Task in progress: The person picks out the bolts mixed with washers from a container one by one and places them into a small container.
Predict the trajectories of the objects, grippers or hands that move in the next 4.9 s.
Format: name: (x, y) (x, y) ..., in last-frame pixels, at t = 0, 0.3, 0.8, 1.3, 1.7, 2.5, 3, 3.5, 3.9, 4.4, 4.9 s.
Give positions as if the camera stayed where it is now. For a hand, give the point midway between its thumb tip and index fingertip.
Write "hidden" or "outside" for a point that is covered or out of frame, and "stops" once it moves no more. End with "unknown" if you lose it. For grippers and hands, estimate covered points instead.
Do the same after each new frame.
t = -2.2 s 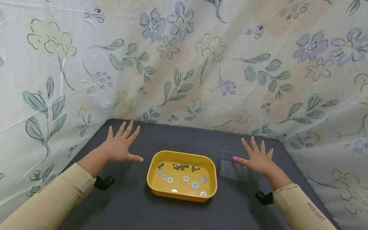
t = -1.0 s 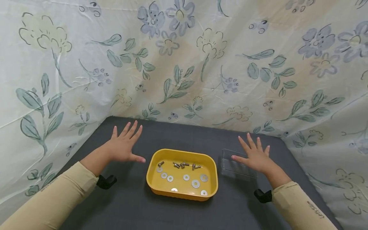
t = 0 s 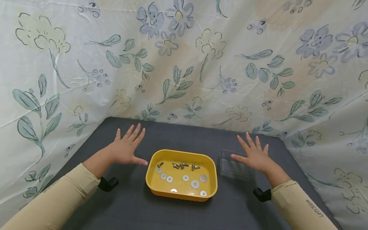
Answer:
left hand: (147, 146) (149, 149) (154, 156) (158, 165) (159, 168) stops

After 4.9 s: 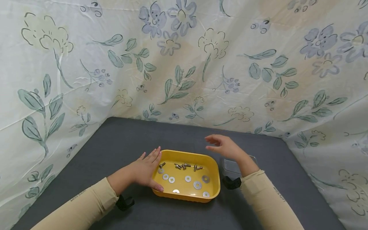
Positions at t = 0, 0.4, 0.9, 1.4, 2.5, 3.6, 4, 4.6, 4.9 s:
short silver bolt: (195, 168) (195, 168) (195, 168) (195, 168) (189, 170) stops
right hand: (206, 144) (202, 150) (199, 158) (196, 165) (191, 171) (188, 175) stops

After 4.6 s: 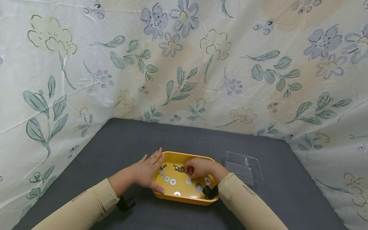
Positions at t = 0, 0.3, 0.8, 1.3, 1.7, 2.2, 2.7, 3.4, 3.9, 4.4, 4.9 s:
short silver bolt: (189, 172) (189, 172) (188, 172) (189, 169) (193, 162) (199, 155) (211, 149) (223, 146) (232, 148) (239, 153) (242, 158)
right hand: (190, 177) (190, 177) (190, 175) (191, 172) (194, 164) (200, 157) (211, 151) (224, 148) (234, 150) (242, 155) (244, 160)

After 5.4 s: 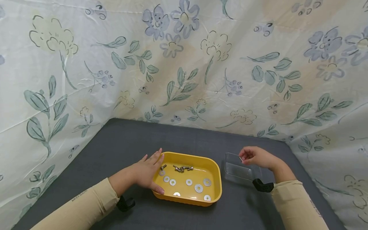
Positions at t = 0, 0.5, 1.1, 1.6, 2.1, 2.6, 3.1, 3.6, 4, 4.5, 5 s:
short silver bolt: (241, 159) (227, 171) (227, 171) (227, 171) hidden hidden hidden hidden hidden hidden hidden
right hand: (242, 161) (241, 159) (238, 155) (228, 153) (212, 154) (198, 161) (192, 169) (192, 173) (190, 175) (186, 174) (187, 175)

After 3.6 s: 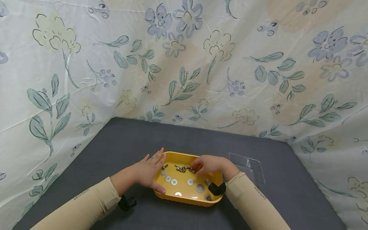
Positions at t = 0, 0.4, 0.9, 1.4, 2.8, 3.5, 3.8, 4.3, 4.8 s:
short silver bolt: (192, 171) (191, 171) (187, 170) (187, 171) (187, 174) (193, 163) (197, 159) (205, 154) (216, 151)
right hand: (194, 173) (192, 175) (188, 174) (189, 175) (188, 177) (193, 165) (197, 161) (206, 156) (217, 153)

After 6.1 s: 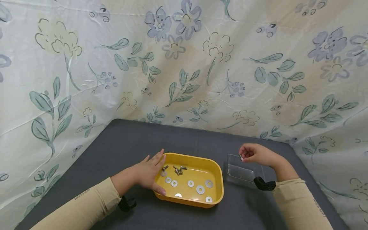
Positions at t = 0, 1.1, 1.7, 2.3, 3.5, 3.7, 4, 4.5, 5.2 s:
short silver bolt: (241, 158) (232, 172) (232, 172) (232, 172) (232, 172) hidden hidden hidden hidden
right hand: (243, 160) (244, 163) (242, 160) (235, 156) (201, 162) (196, 164) (190, 166) (184, 170) (183, 177)

